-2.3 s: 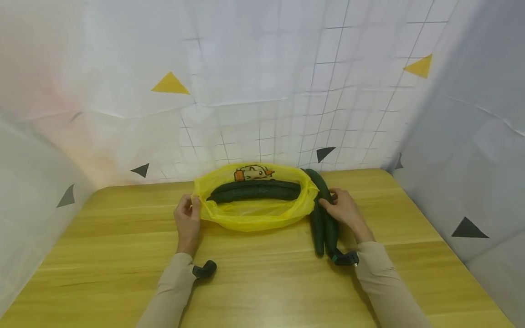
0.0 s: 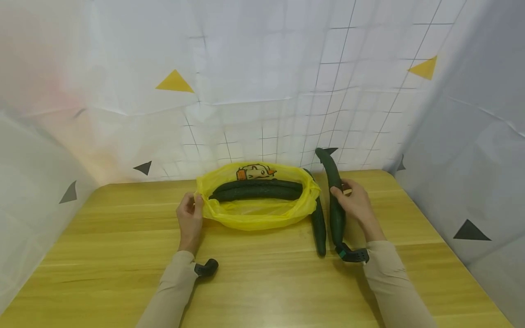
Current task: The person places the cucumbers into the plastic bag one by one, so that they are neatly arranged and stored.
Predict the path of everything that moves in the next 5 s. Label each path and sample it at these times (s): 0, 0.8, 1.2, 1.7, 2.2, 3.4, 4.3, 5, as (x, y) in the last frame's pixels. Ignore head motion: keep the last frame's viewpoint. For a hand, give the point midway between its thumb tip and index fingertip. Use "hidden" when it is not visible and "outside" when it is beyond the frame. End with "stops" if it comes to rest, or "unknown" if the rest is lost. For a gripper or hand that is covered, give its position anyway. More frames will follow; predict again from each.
curved dark green cucumber: (336, 192) (342, 174) (344, 164) (345, 155) (343, 149) (300, 166) (269, 173) (257, 180)
right hand: (341, 183) (349, 169) (352, 163) (351, 158) (346, 153) (307, 170) (282, 178) (271, 181)

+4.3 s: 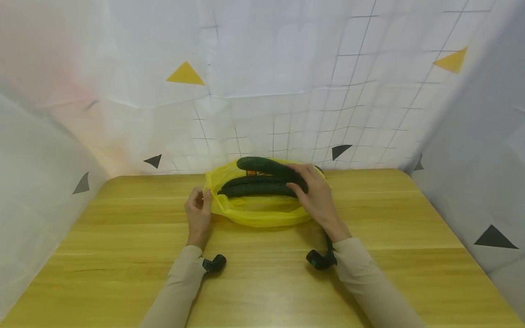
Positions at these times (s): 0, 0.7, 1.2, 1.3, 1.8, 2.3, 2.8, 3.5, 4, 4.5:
curved dark green cucumber: (280, 170) (268, 177) (263, 184) (263, 185) (263, 189) (263, 191) (263, 194) stops
right hand: (293, 176) (281, 178) (277, 185) (276, 186) (275, 189) (273, 192) (274, 195) (275, 195) (278, 197) (279, 199)

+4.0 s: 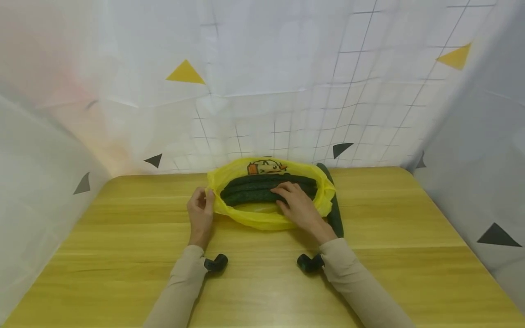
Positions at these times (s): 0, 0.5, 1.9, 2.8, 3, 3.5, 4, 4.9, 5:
right hand: (279, 196) (280, 198) (309, 178) (335, 171) (340, 172) (344, 182) (338, 191) stops

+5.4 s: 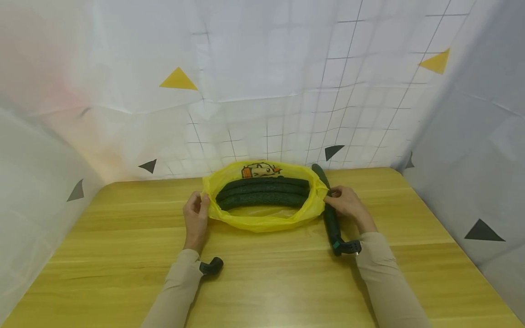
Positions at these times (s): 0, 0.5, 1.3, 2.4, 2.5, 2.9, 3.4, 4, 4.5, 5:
straight dark green cucumber: (330, 208) (332, 202) (341, 185) (343, 165) (342, 165) (339, 163) (337, 159) (332, 156) (323, 159) (306, 163)
right hand: (332, 193) (336, 189) (348, 172) (351, 158) (350, 157) (347, 156) (344, 154) (340, 153) (330, 155) (315, 161)

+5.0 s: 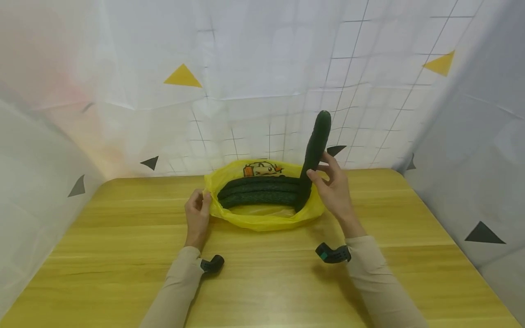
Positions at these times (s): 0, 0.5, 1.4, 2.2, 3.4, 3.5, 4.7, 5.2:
straight dark green cucumber: (312, 162) (303, 166) (287, 169) (273, 177) (263, 193) (263, 194) (262, 203) (262, 205)
right hand: (317, 161) (309, 166) (297, 173) (282, 182) (268, 197) (268, 197) (266, 203) (266, 204)

